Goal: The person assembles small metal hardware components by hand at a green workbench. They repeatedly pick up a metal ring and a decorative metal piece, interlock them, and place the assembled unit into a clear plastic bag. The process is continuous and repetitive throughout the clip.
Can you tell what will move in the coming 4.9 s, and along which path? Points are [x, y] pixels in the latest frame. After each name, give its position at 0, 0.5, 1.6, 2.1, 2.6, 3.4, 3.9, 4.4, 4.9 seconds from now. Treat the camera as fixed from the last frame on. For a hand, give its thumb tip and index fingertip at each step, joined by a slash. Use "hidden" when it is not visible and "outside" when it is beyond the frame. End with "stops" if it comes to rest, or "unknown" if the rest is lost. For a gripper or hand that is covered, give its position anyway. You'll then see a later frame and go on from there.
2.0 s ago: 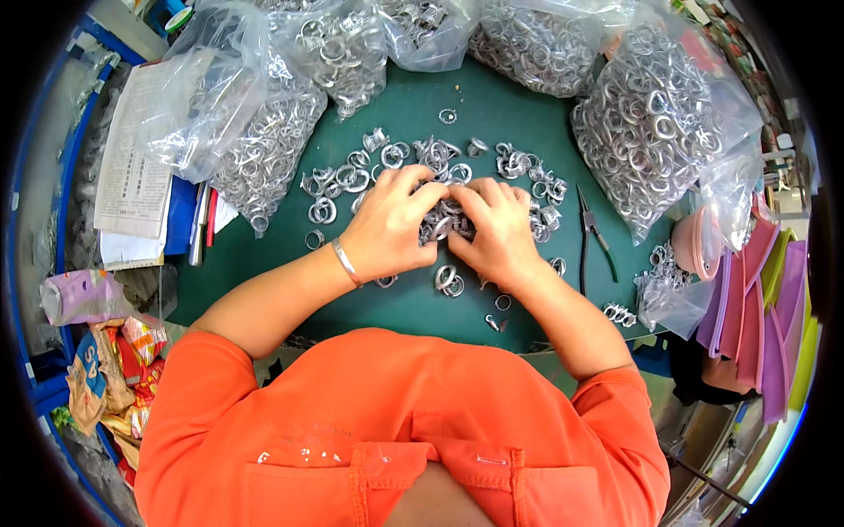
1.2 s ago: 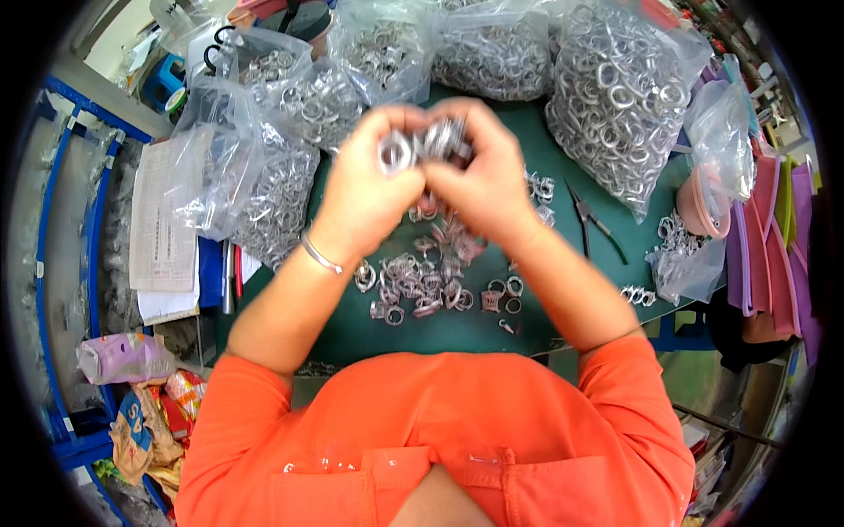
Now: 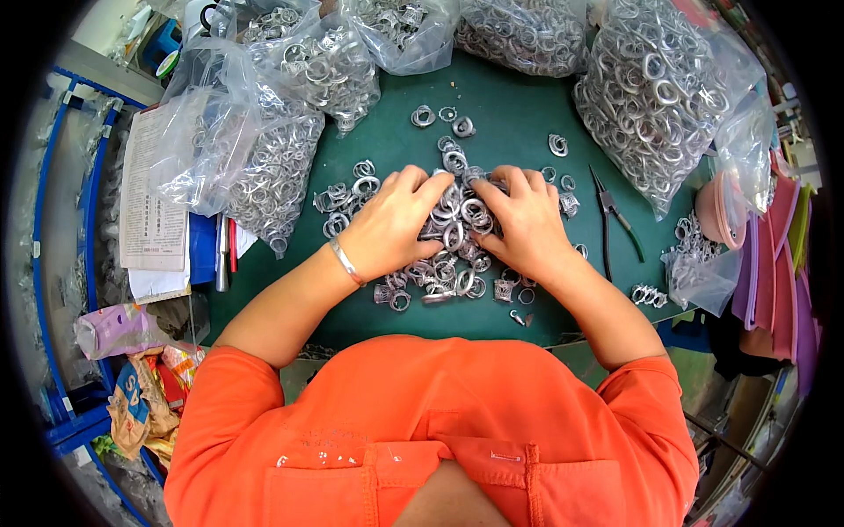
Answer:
pile of silver metal rings: [455, 221] [456, 215] [418, 268] stops
nested silver rings: hidden hidden hidden hidden [479, 191] [436, 178] hidden hidden hidden
left hand: [432, 236]/[451, 179] [432, 234]/[440, 193] [396, 195]/[402, 179] [436, 186]/[436, 180] [463, 208]/[472, 180] [420, 145]/[444, 142] [395, 132]/[397, 100] [396, 184]/[390, 174] [425, 232]/[414, 230]
right hand: [486, 232]/[479, 184] [467, 234]/[467, 198] [469, 205]/[465, 186] [468, 208]/[470, 201] [491, 205]/[490, 194] [493, 208]/[491, 187] [521, 243]/[528, 216] [488, 199]/[492, 183] [515, 174]/[509, 161]

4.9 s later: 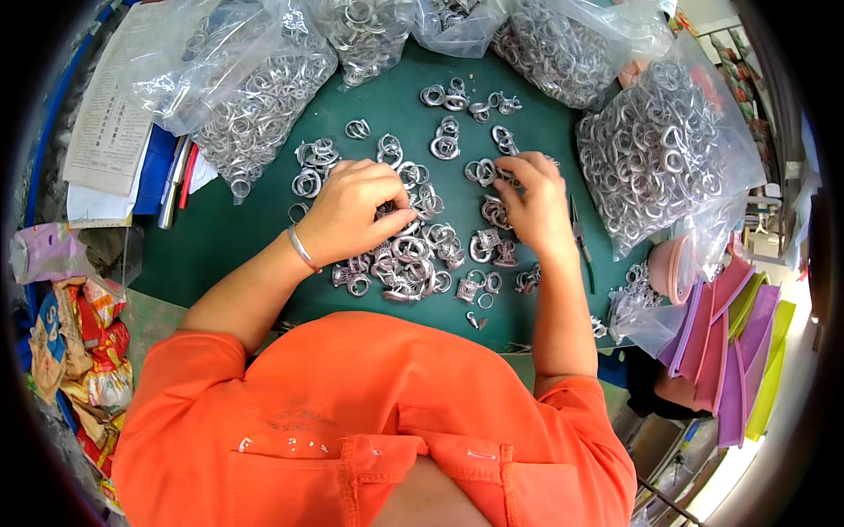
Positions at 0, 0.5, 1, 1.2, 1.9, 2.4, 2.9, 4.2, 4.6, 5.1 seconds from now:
pile of silver metal rings: [406, 253] [406, 253] [406, 253] [406, 253] [406, 253] [406, 253] [406, 253] [431, 235] [422, 227] [426, 256]
small cluster of ornate silver rings: hidden [433, 203] [425, 210] [428, 223] hidden hidden hidden hidden hidden hidden
left hand: [403, 214]/[393, 209] [421, 228]/[422, 181] [406, 221]/[417, 197] [400, 221]/[415, 204] [408, 220]/[416, 205] [409, 221]/[417, 207] [407, 223]/[415, 208] [408, 272]/[436, 184] [404, 211]/[417, 159] [415, 213]/[426, 202]
right hand: [503, 181]/[501, 168] [462, 206]/[455, 198] [431, 229]/[437, 202] [437, 236]/[442, 207] [487, 124]/[482, 109] [514, 181]/[512, 158] [466, 270]/[478, 198] [444, 289]/[446, 219] [418, 270]/[432, 216] [542, 202]/[542, 194]

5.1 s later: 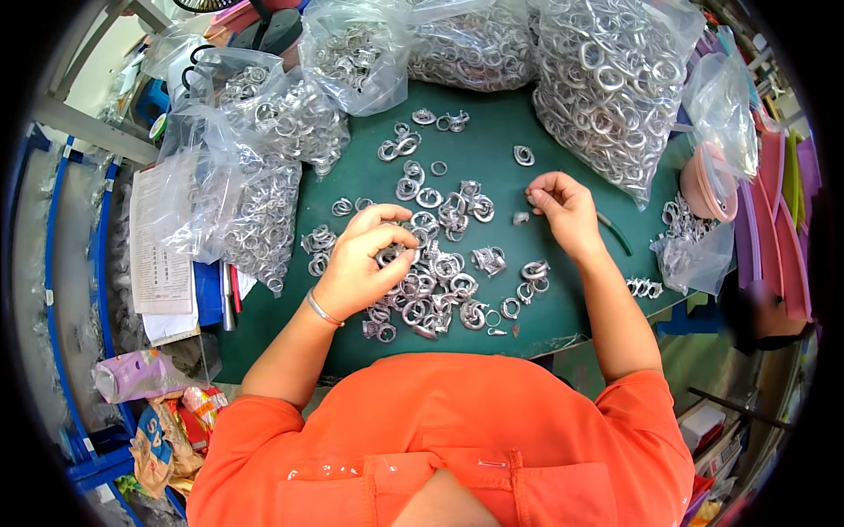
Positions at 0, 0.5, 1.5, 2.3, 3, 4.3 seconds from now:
left hand: [407, 256]/[410, 243] [408, 268]/[401, 250] [416, 263]/[402, 248] [409, 255]/[394, 227] [388, 250]/[392, 241] [363, 232]/[359, 220]
right hand: [534, 191]/[530, 184] [496, 235]/[499, 219] [453, 132]/[452, 117] [413, 236]/[407, 226] [407, 245]/[413, 237] [462, 177]/[464, 175]

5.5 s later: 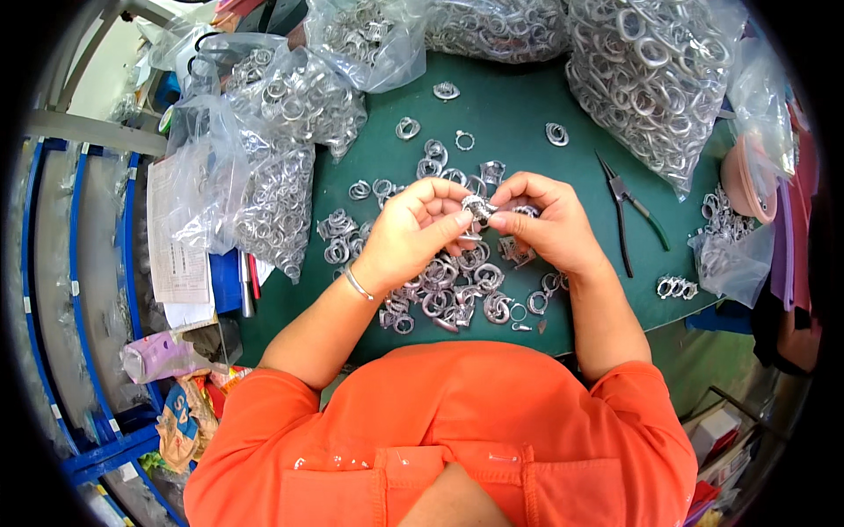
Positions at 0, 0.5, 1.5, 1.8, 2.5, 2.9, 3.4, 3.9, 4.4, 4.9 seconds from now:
silver ring linked with decorative piece: [476, 213] [469, 216] [470, 222] [472, 223] [473, 239] [466, 226] [459, 217] [462, 217] [458, 220] [465, 226]
left hand: [464, 212]/[468, 196] [448, 210]/[463, 199] [461, 230]/[461, 215] [460, 226]/[464, 213] [464, 236]/[457, 242] [448, 217]/[457, 210] [445, 224]/[447, 193] [451, 224]/[450, 193] [447, 227]/[452, 199] [456, 227]/[453, 214]
right hand: [491, 224]/[493, 207] [486, 234]/[486, 219] [480, 236]/[487, 214] [477, 247]/[496, 230] [475, 253]/[489, 240] [478, 240]/[492, 218] [476, 242]/[474, 215] [482, 234]/[479, 219] [480, 232]/[477, 219] [474, 231]/[479, 223]

